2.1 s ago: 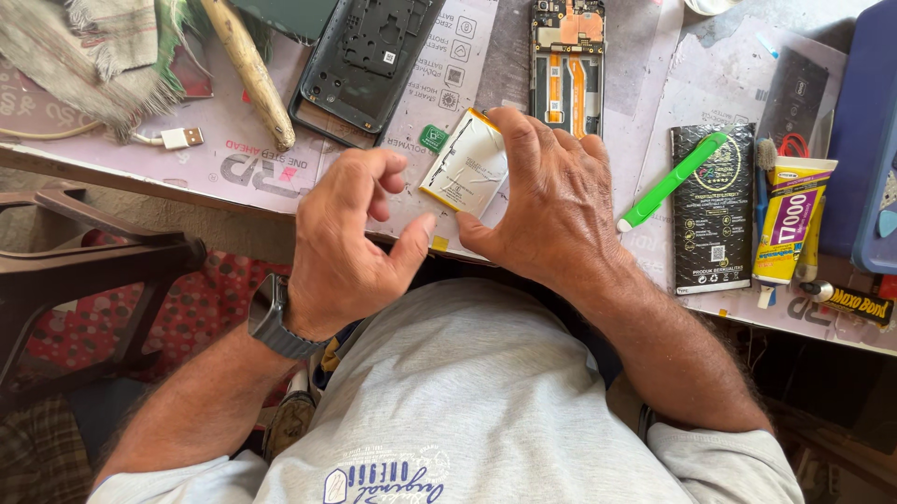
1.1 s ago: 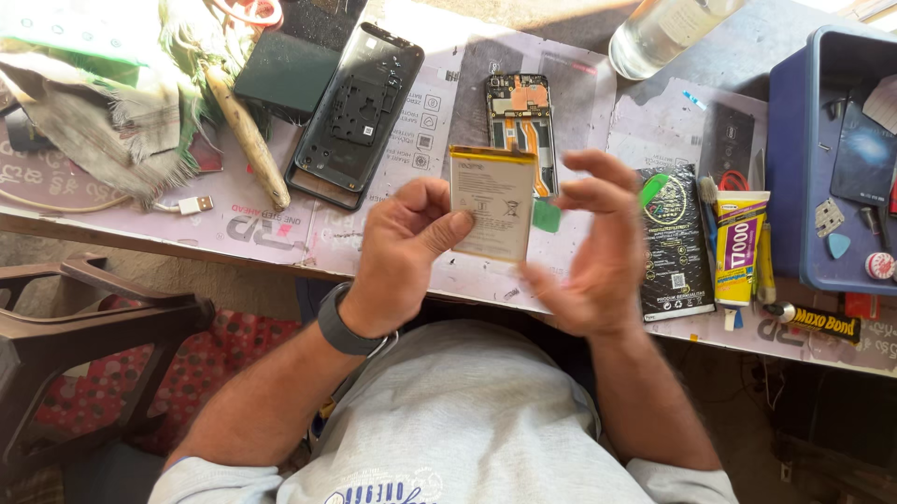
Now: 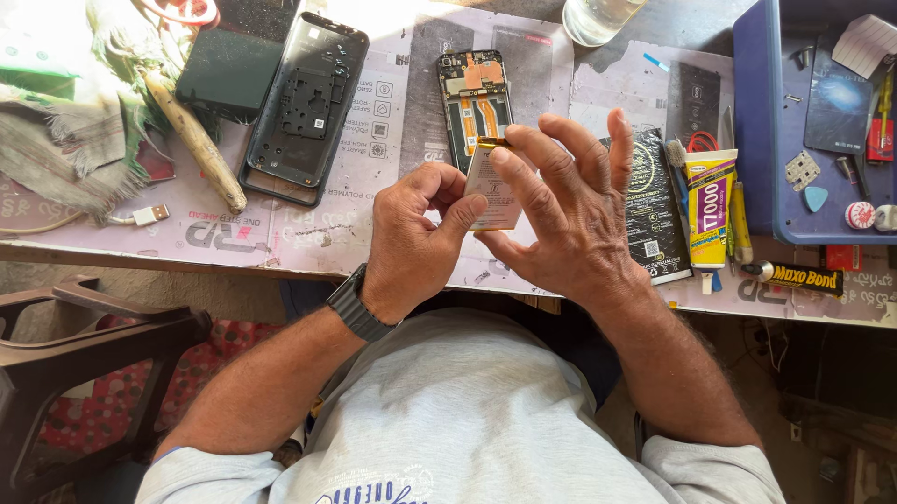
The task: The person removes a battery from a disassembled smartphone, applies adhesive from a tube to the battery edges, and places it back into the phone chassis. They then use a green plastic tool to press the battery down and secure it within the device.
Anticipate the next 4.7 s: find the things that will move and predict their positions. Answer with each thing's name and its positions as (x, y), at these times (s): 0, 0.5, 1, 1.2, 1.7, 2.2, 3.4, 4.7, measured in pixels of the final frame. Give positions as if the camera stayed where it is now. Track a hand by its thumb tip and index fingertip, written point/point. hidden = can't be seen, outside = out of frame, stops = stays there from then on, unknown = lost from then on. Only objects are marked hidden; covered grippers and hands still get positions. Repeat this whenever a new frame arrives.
white phone battery with yellow edges: (492, 185) (550, 110) (486, 126) (485, 129) (483, 128) (485, 125) (485, 132) (495, 149)
opened smartphone chassis: (475, 115) (475, 115) (476, 120) (478, 121) (476, 117) (477, 115) (479, 120) (497, 124)
left hand: (485, 198)/(472, 198) (443, 138)/(424, 139) (441, 124)/(436, 120) (439, 123)/(436, 120) (443, 134)/(436, 122) (442, 137)/(436, 118) (478, 168)/(443, 138) (486, 156)/(452, 83)
right hand: (474, 228)/(498, 159) (534, 163)/(569, 51) (502, 167)/(470, 100) (506, 169)/(472, 113) (502, 168)/(470, 110) (507, 165)/(471, 108) (516, 57)/(525, 67) (516, 67)/(533, 30)

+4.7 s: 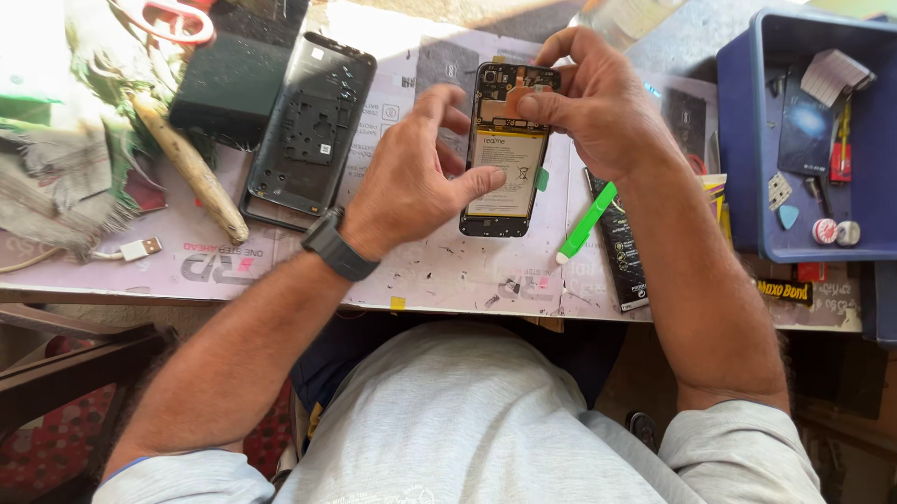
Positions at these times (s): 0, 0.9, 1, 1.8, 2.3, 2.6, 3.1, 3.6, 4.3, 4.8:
white phone battery with yellow edges: (505, 174) (505, 193) (503, 192) (503, 183) (482, 208) (470, 216) (470, 219) (465, 223) (481, 235) (466, 204)
opened smartphone chassis: (507, 150) (507, 167) (503, 165) (500, 154) (472, 182) (460, 190) (461, 191) (457, 199) (476, 207) (458, 180)
left hand: (499, 182)/(464, 110) (501, 189)/(504, 162) (501, 185)/(504, 157) (494, 183)/(499, 148) (448, 162)/(499, 151) (403, 164)/(489, 154) (401, 167)/(486, 156) (482, 212)/(493, 174) (481, 213)/(497, 187) (389, 158)/(473, 140)
right hand: (526, 96)/(541, 61) (536, 240)/(538, 150) (524, 218)/(530, 160) (530, 195)/(555, 174) (513, 203)/(532, 184) (504, 207)/(512, 208) (505, 210)/(516, 214) (493, 215)/(511, 222) (494, 196)/(505, 182) (432, 299)/(434, 202)

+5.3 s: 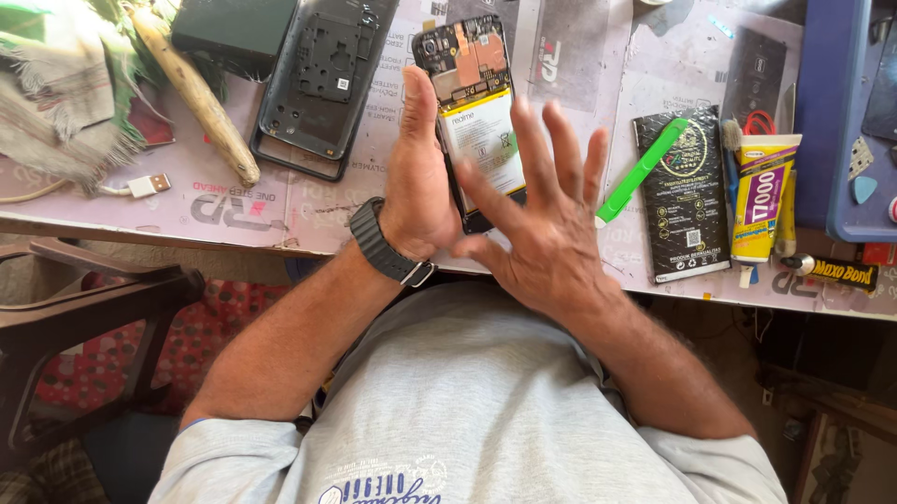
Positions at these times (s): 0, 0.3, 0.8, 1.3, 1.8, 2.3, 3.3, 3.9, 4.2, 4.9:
white phone battery with yellow edges: (484, 147) (486, 153) (497, 157) (500, 156) (511, 154) (499, 150) (538, 144) (561, 134) (541, 135) (550, 178)
opened smartphone chassis: (475, 122) (478, 127) (490, 128) (487, 125) (487, 124) (486, 119) (508, 134) (546, 117) stops
left hand: (401, 80)/(502, 66) (401, 78)/(511, 79) (428, 85)/(526, 89) (423, 87)/(516, 80) (424, 89)/(518, 82) (419, 82)/(518, 81) (495, 55)/(483, 95) (550, 224)/(539, 55) (541, 237)/(536, 65) (520, 238)/(547, 116)
right hand: (457, 249)/(462, 170) (516, 180)/(553, 134) (534, 148)/(552, 153) (519, 175)/(551, 160) (551, 150)/(576, 123) (520, 161)/(542, 147) (575, 147)/(586, 139) (570, 136)/(578, 129) (550, 138)/(560, 131) (540, 130)/(556, 115)

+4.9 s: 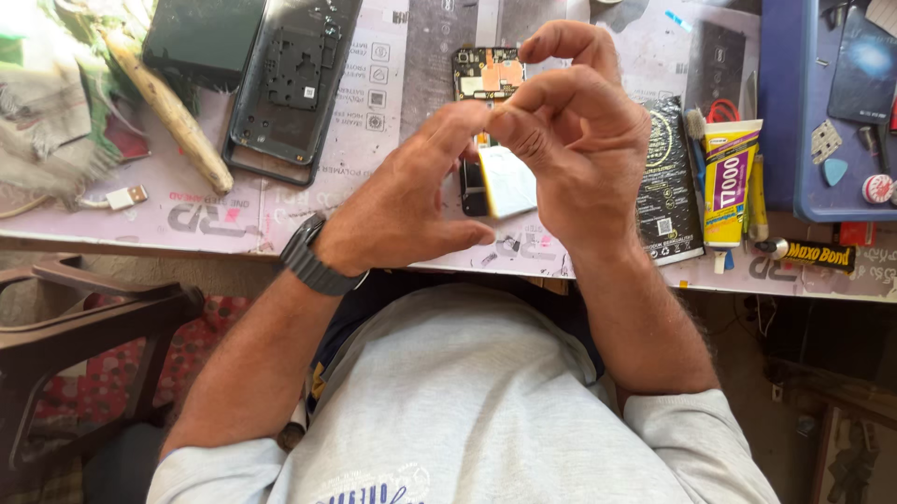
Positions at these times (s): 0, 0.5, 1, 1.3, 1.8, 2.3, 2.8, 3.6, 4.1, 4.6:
white phone battery with yellow edges: (510, 178) (533, 169) stops
yellow T7000 glue tube: (727, 183) (727, 183) (727, 183) (729, 164) (803, 209) (623, 244) (609, 270) (650, 258) (625, 258) (627, 257)
small white glue cap with pin: (720, 262) (720, 262) (720, 262) (699, 253) (666, 239) (526, 236) (514, 271) (503, 251) (496, 256) (495, 255)
left hand: (493, 238)/(507, 118) (490, 178)/(481, 169) (472, 139)/(472, 161) (500, 183)/(464, 196) (533, 237)/(521, 191) (533, 241)/(523, 232) (530, 285)/(490, 273) (502, 257)/(498, 238) (494, 263)/(485, 253) (492, 262)/(481, 252)
right hand: (498, 132)/(514, 116) (665, 143)/(570, 138) (527, 226)/(518, 152) (671, 193)/(703, 181) (736, 211)/(763, 198) (610, 251)/(611, 218) (596, 283)/(600, 251) (626, 254)/(651, 235) (596, 253)/(621, 239) (597, 249)/(623, 235)

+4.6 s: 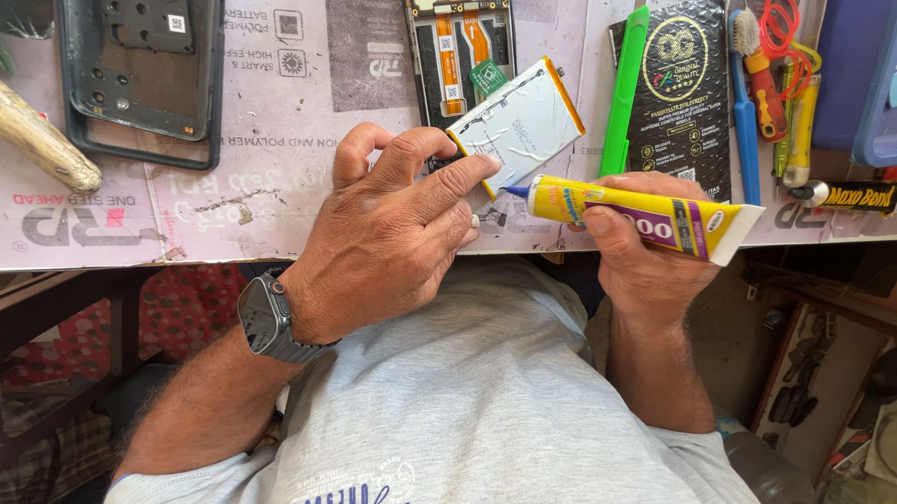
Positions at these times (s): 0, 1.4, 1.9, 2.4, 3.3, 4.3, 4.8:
yellow T7000 glue tube: (638, 220) (688, 183) (705, 166) (698, 169) (641, 206) (713, 161) (772, 146)
right hand: (600, 207)/(633, 189) (636, 178)/(670, 158) (654, 159)/(689, 143) (651, 155)/(682, 143) (592, 198)/(624, 179) (665, 149)/(701, 130) (769, 141)/(759, 123)

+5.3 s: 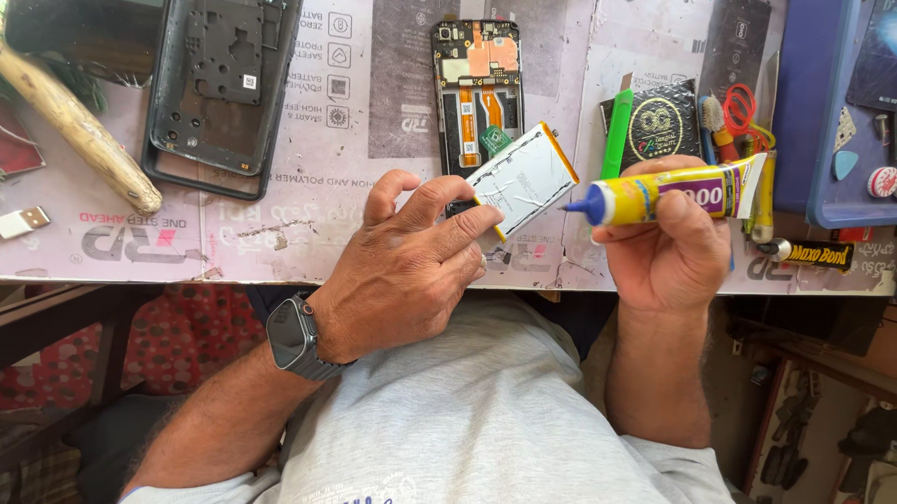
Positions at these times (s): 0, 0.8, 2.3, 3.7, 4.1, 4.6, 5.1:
white phone battery with yellow edges: (523, 181) (519, 177) (521, 182) (551, 176) stops
yellow T7000 glue tube: (676, 195) (614, 194) (644, 173) (614, 208) (603, 209) (593, 210) (587, 210)
small white glue cap with pin: (482, 260) hidden hidden (544, 265) (558, 272) stops
left hand: (465, 269)/(470, 262) (457, 272)/(461, 267) (459, 278)/(464, 267) (543, 279)/(525, 272) (566, 293)/(533, 290) (555, 293)/(516, 296) (554, 291)/(516, 296)
right hand: (676, 199)/(656, 173) (568, 186)/(593, 169) (601, 162)/(626, 146) (657, 199)/(605, 194) (645, 195)/(597, 193) (628, 189)/(582, 190) (624, 189)/(580, 190)

